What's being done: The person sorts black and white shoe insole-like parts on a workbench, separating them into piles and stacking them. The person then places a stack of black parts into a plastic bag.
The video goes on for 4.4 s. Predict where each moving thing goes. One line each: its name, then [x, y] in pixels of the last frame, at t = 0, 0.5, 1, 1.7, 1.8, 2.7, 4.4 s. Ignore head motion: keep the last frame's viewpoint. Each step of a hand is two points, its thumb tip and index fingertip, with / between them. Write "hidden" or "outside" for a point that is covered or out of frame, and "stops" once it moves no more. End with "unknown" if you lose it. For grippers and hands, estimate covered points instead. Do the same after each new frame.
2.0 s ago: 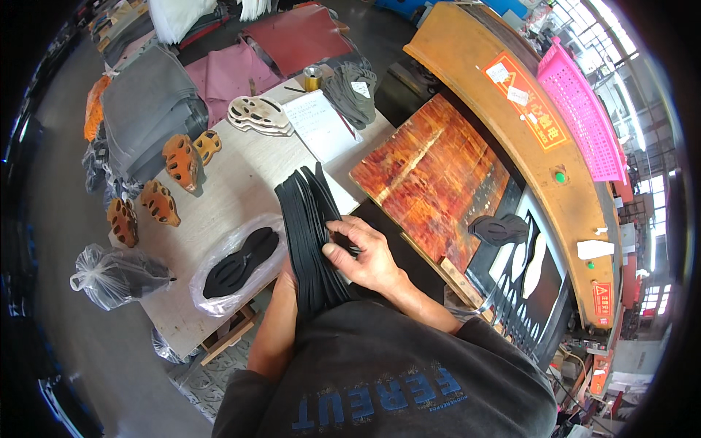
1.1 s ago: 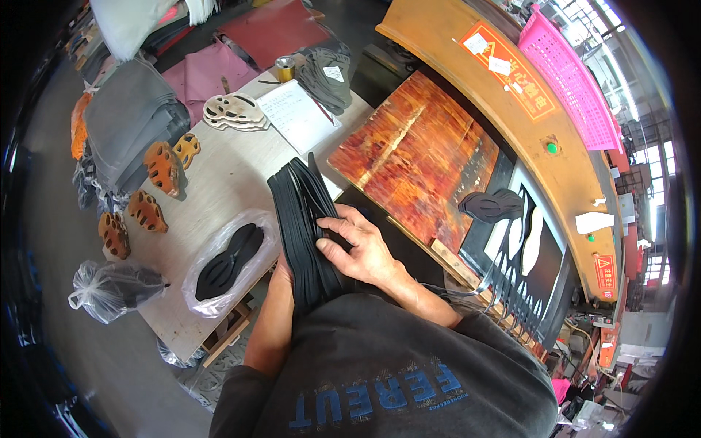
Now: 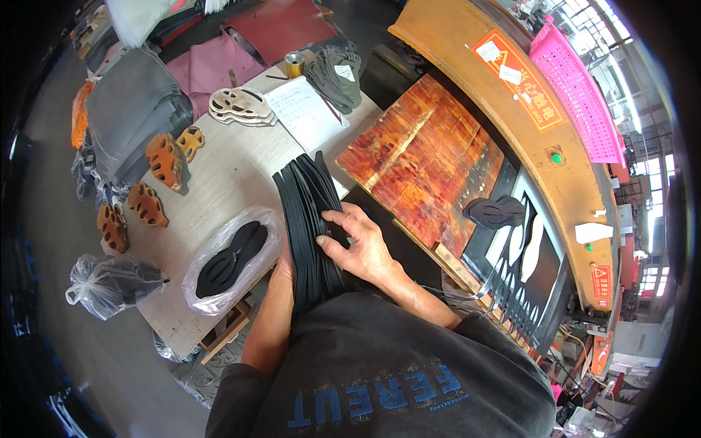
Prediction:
left hand: [296, 208]/[318, 209] [285, 206]/[321, 201] [290, 202]/[328, 197] [291, 207]/[327, 202] stops
right hand: [322, 241]/[326, 214] [327, 234]/[324, 211] [315, 249]/[323, 226] [316, 253]/[324, 228] [316, 254]/[324, 228] [311, 256]/[321, 232] [323, 246]/[317, 231]

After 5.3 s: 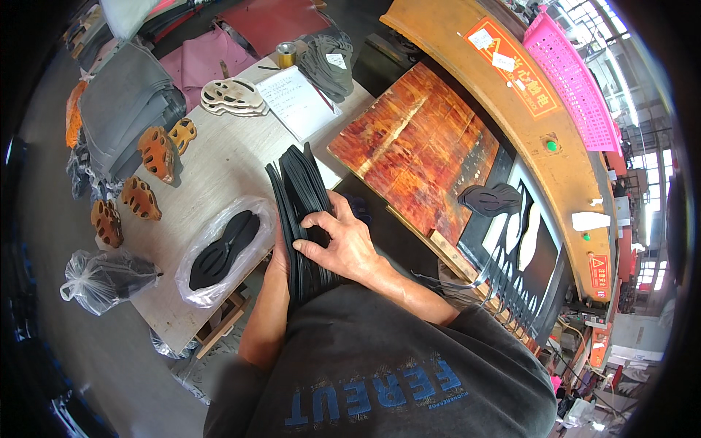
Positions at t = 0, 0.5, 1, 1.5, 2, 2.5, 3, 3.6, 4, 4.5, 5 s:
thick stack of black insole-shaped parts: [303, 219] [303, 219] [303, 220] [302, 219] [303, 218] [304, 218] [305, 216] [304, 214] [309, 200] [396, 182] [414, 159]
left hand: [276, 198]/[313, 188] [278, 199]/[315, 190] [277, 196]/[315, 190] [282, 196]/[316, 191] [273, 198]/[313, 189] [273, 199]/[313, 188] [274, 199]/[319, 191] [271, 202]/[311, 193] [273, 195]/[300, 194] [377, 157]/[371, 161] [408, 166]/[393, 141]
right hand: [298, 247]/[310, 222] [297, 249]/[309, 223] [298, 249]/[310, 223] [303, 245]/[306, 222] [302, 245]/[308, 220] [299, 245]/[309, 220] [308, 238]/[305, 223] [302, 244]/[306, 226] [315, 231]/[316, 209] [395, 188]/[419, 160] [411, 167]/[416, 155]

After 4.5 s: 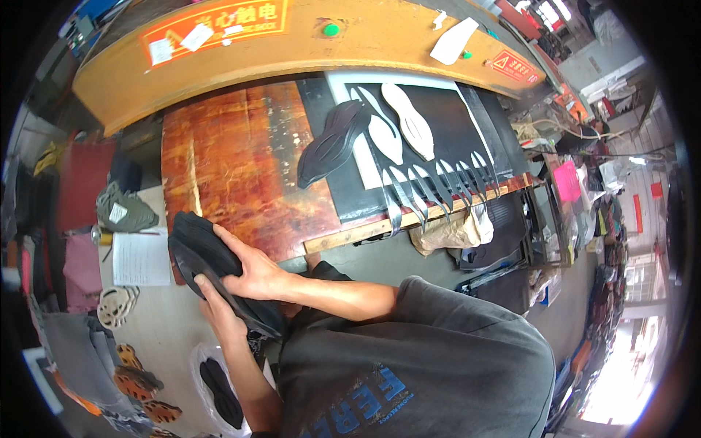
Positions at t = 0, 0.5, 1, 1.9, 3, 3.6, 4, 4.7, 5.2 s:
thick stack of black insole-shaped parts: [222, 274] [227, 214] stops
thin stack of black insole-shaped parts: [333, 143] [333, 143] [336, 152] [337, 153] [320, 117] [306, 164] [321, 138] [277, 142] [276, 139]
black slotted insole-shaped piece: hidden hidden [217, 212] [258, 178] [262, 180] hidden hidden hidden hidden
left hand: [193, 274]/[204, 260] [233, 218]/[206, 213] [230, 225]/[215, 217] [255, 189]/[255, 188] [250, 182]/[258, 173] [300, 180]/[303, 175] [305, 209]/[294, 176] [260, 330]/[256, 343] outside
right hand: [227, 279]/[223, 223] [235, 218]/[234, 194] [345, 159]/[328, 140] [344, 152]/[334, 148] [330, 131]/[312, 137] [305, 177]/[296, 177] [320, 129]/[308, 131] [295, 183]/[292, 178] [265, 220]/[265, 219]

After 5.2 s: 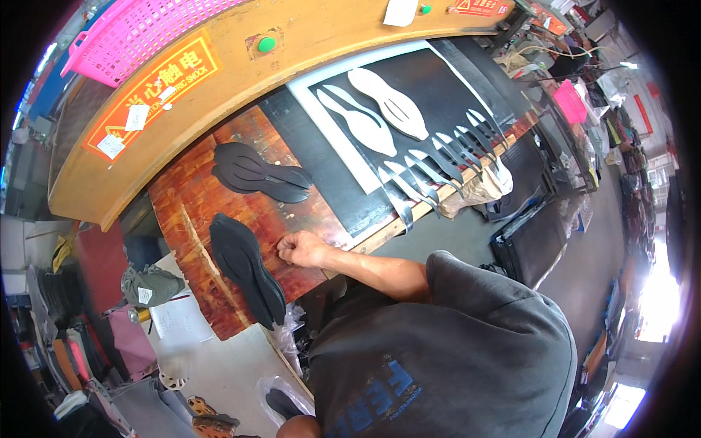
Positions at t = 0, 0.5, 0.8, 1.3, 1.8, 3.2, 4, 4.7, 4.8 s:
thick stack of black insole-shaped parts: [248, 269] [248, 269] [248, 269] [248, 269] [249, 267] [248, 257] [236, 264] [208, 364] [222, 393]
left hand: outside outside outside [219, 288]/[213, 285] [231, 253]/[231, 263] [251, 257]/[227, 264] [263, 252]/[235, 235] [221, 354]/[192, 311] [226, 379]/[201, 320]
right hand: [279, 255]/[280, 252] [282, 240]/[283, 245] [283, 240]/[284, 245] [313, 185]/[307, 181] [256, 242]/[263, 243] [266, 252]/[267, 255] [243, 228]/[232, 223] [211, 295]/[155, 289] [223, 359]/[152, 352]

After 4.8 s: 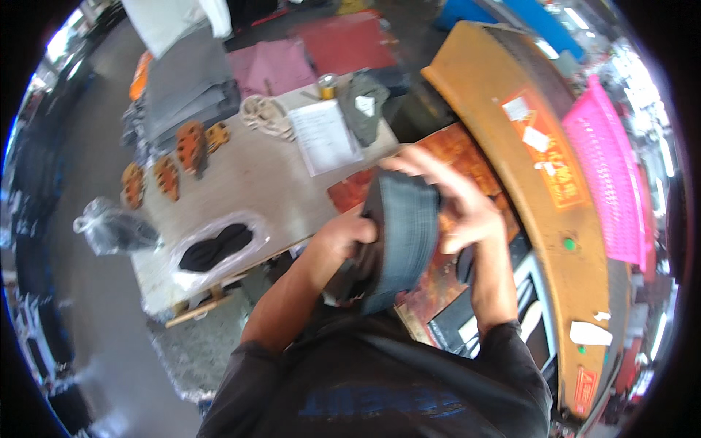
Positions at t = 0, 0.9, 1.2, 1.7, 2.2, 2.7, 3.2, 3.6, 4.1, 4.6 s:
thick stack of black insole-shaped parts: [392, 241] [141, 140] [137, 143] [178, 209] [220, 261] [208, 239] [255, 215] [308, 214] [417, 245] [414, 242]
left hand: [379, 233]/[412, 203] [157, 136]/[158, 95] [110, 107]/[113, 100] [130, 222]/[136, 211] [188, 279]/[204, 271] [162, 267]/[201, 255] [237, 213]/[244, 213] [287, 203]/[285, 208] [399, 232]/[394, 245] [385, 271]/[385, 232]
right hand: [446, 258]/[402, 144] [161, 111]/[178, 72] [243, 208]/[225, 210] [237, 189]/[211, 183] [247, 238]/[245, 238] [230, 197]/[232, 205] [281, 178]/[277, 174] [343, 179]/[332, 169] [425, 262]/[406, 253] [410, 266]/[400, 259]

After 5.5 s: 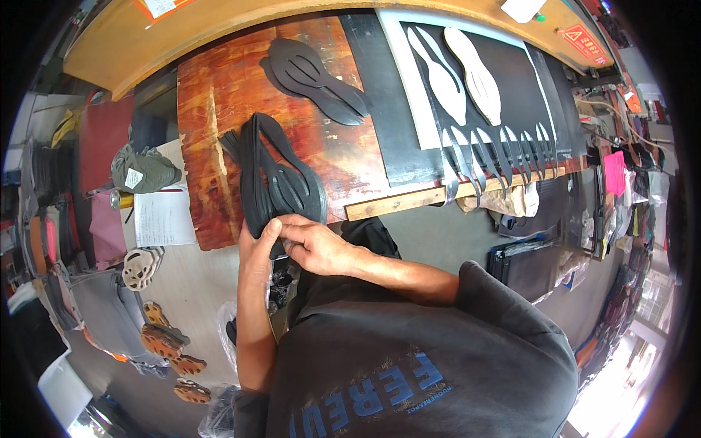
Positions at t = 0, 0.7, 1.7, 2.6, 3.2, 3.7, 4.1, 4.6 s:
left hand: [274, 219]/[267, 202] [303, 212]/[257, 198] [291, 217]/[270, 196] [279, 222]/[268, 207] [281, 220]/[277, 211] [283, 217]/[273, 203] stops
right hand: [291, 245]/[272, 226] [316, 196]/[305, 182] [291, 209]/[291, 202] [297, 201]/[294, 211] [314, 192]/[306, 167] [305, 193]/[292, 179] [306, 193]/[295, 177] [321, 204]/[322, 196]

